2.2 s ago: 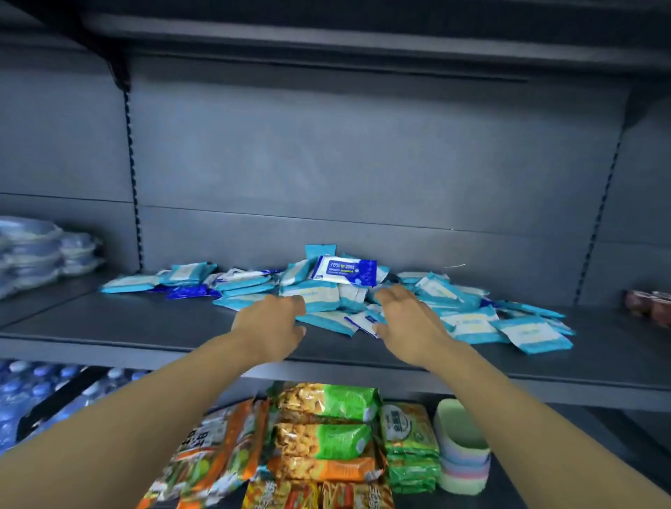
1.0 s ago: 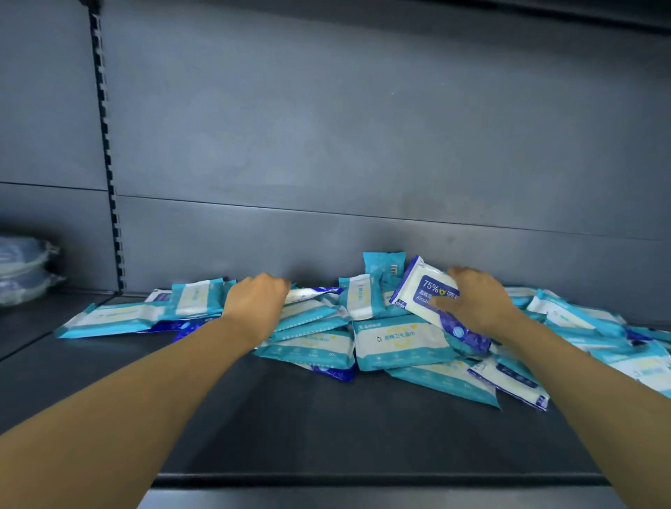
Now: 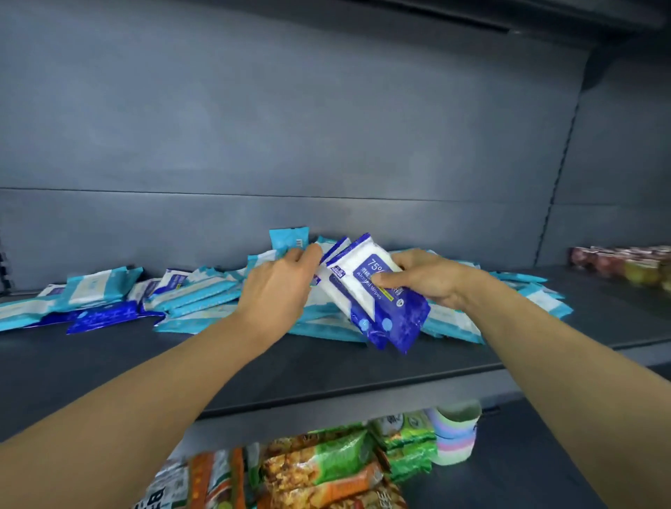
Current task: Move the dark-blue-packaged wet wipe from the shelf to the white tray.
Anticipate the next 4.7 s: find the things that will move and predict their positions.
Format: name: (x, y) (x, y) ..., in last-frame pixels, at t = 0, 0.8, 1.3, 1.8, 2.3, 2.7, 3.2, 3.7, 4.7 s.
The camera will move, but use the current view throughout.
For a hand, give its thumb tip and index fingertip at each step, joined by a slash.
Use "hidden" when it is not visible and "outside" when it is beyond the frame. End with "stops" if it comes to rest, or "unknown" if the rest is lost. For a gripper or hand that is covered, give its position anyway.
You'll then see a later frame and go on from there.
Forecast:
dark-blue wet wipe packs: (377, 293) (456, 304) (403, 297) (308, 321) (290, 321) (301, 300) (302, 287) (304, 290) (329, 313)
light-blue wet wipe packs: (195, 294) (195, 294) (195, 294) (195, 294) (195, 294) (195, 294) (207, 290) (190, 310) (222, 323)
left hand: (295, 290)/(306, 262) (379, 319)/(367, 311) (314, 298)/(307, 280) (234, 333)/(251, 308) (158, 331)/(170, 308) (174, 318)/(181, 309) (199, 285)/(198, 286) (210, 315)/(193, 307) (243, 328)/(220, 313)
right hand: (371, 281)/(371, 285) (440, 283)/(448, 285) (393, 292)/(400, 289) (319, 315)/(320, 300) (290, 322)/(299, 306) (302, 297)/(302, 284) (301, 280)/(309, 268) (302, 282)/(314, 268) (326, 301)/(343, 288)

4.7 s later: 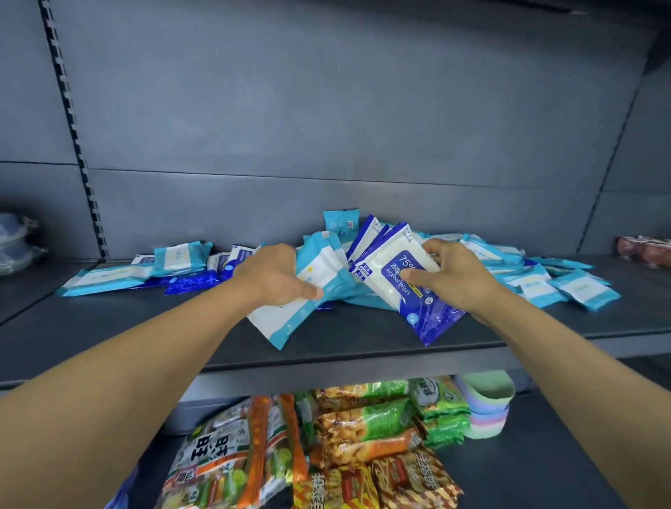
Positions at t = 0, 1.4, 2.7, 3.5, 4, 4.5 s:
dark-blue wet wipe packs: (404, 281) outside outside outside stops
light-blue wet wipe packs: (306, 288) outside outside outside outside outside
left hand: (322, 293)/(300, 280) outside outside outside outside outside
right hand: (396, 272)/(409, 262) outside outside outside outside outside

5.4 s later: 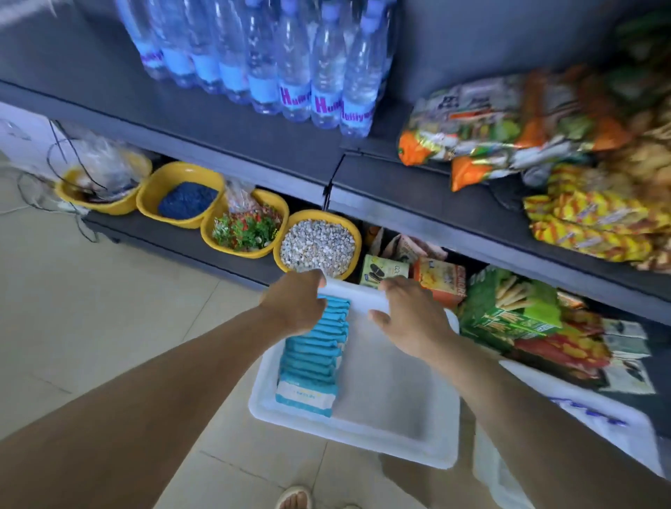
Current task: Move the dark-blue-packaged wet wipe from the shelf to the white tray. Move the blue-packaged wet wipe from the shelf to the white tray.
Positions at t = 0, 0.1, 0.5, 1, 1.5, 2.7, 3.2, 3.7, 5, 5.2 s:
left hand: (323, 294)/(321, 279) (340, 264)/(338, 252) outside unknown
right hand: (369, 303)/(379, 283) (397, 275)/(408, 246) outside unknown

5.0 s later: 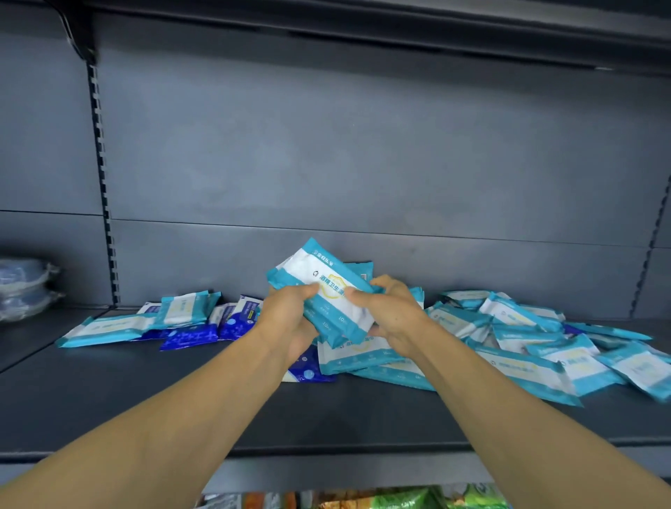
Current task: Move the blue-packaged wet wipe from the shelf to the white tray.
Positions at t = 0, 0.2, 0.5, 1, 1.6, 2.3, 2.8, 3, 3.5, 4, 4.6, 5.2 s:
light-blue wet wipe packs: (323, 294) (332, 301) (320, 326) (300, 351) (351, 351) (355, 353) (295, 362) (287, 372) (286, 385) (285, 384) (287, 387) outside
light-blue wet wipe packs: (356, 356) (356, 356) (356, 356) (377, 341) (368, 303) (375, 300) (410, 345) (394, 337) (367, 335) (371, 350) (404, 347) outside
left hand: (323, 288)/(320, 275) (316, 292)/(294, 270) (321, 336)/(313, 315) (302, 352)/(299, 345) (360, 349)/(350, 342) (365, 351)/(358, 324) (305, 367)/(304, 329) (296, 370)/(298, 332) (297, 383)/(301, 337) (298, 380)/(302, 334) (298, 383)/(297, 333) outside
right hand: (340, 288)/(355, 283) (346, 292)/(350, 277) (327, 312)/(328, 297) (375, 346)/(384, 308) (390, 294)/(383, 276) (384, 312)/(394, 312) (416, 339)/(425, 342) (399, 331)/(403, 330) (360, 337)/(366, 304) (357, 350)/(372, 326) (400, 351)/(409, 336) outside

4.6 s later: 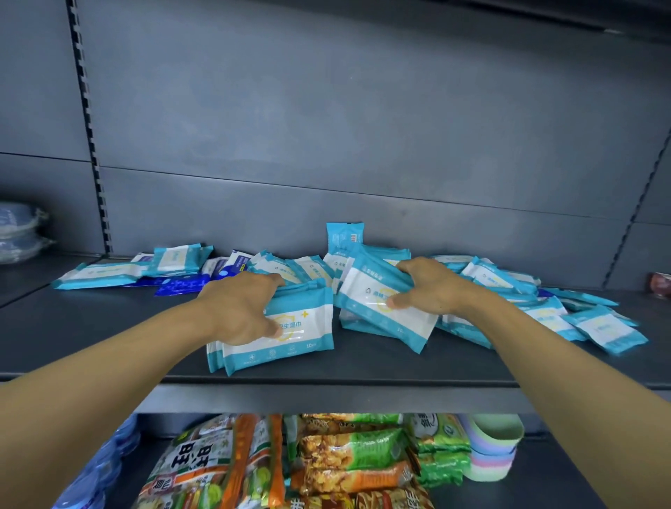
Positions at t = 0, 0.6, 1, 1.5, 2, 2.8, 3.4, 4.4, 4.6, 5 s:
light-blue wet wipe packs: (276, 327) outside outside outside outside outside outside outside outside outside
light-blue wet wipe packs: (387, 300) outside outside outside outside outside outside outside outside outside
left hand: (286, 324)/(287, 281) outside outside outside outside outside outside outside outside outside
right hand: (383, 302)/(392, 289) (313, 503)/(324, 466) outside outside outside outside outside outside outside outside

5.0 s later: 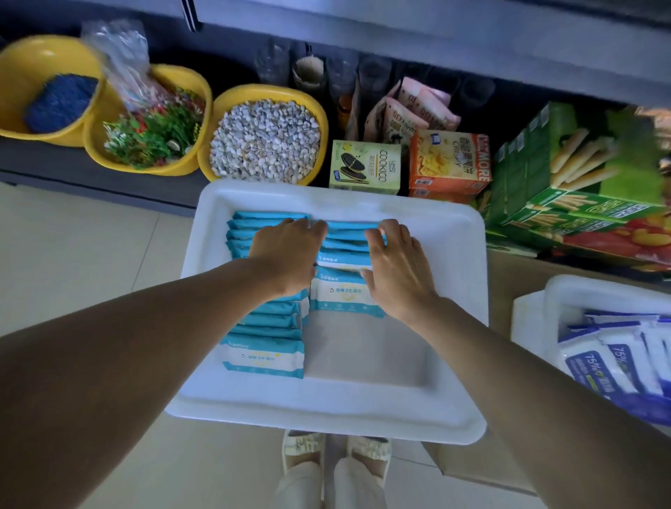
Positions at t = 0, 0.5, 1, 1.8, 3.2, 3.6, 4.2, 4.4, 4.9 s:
left hand: (315, 256)/(320, 223) outside unknown
right hand: (369, 272)/(375, 242) outside unknown

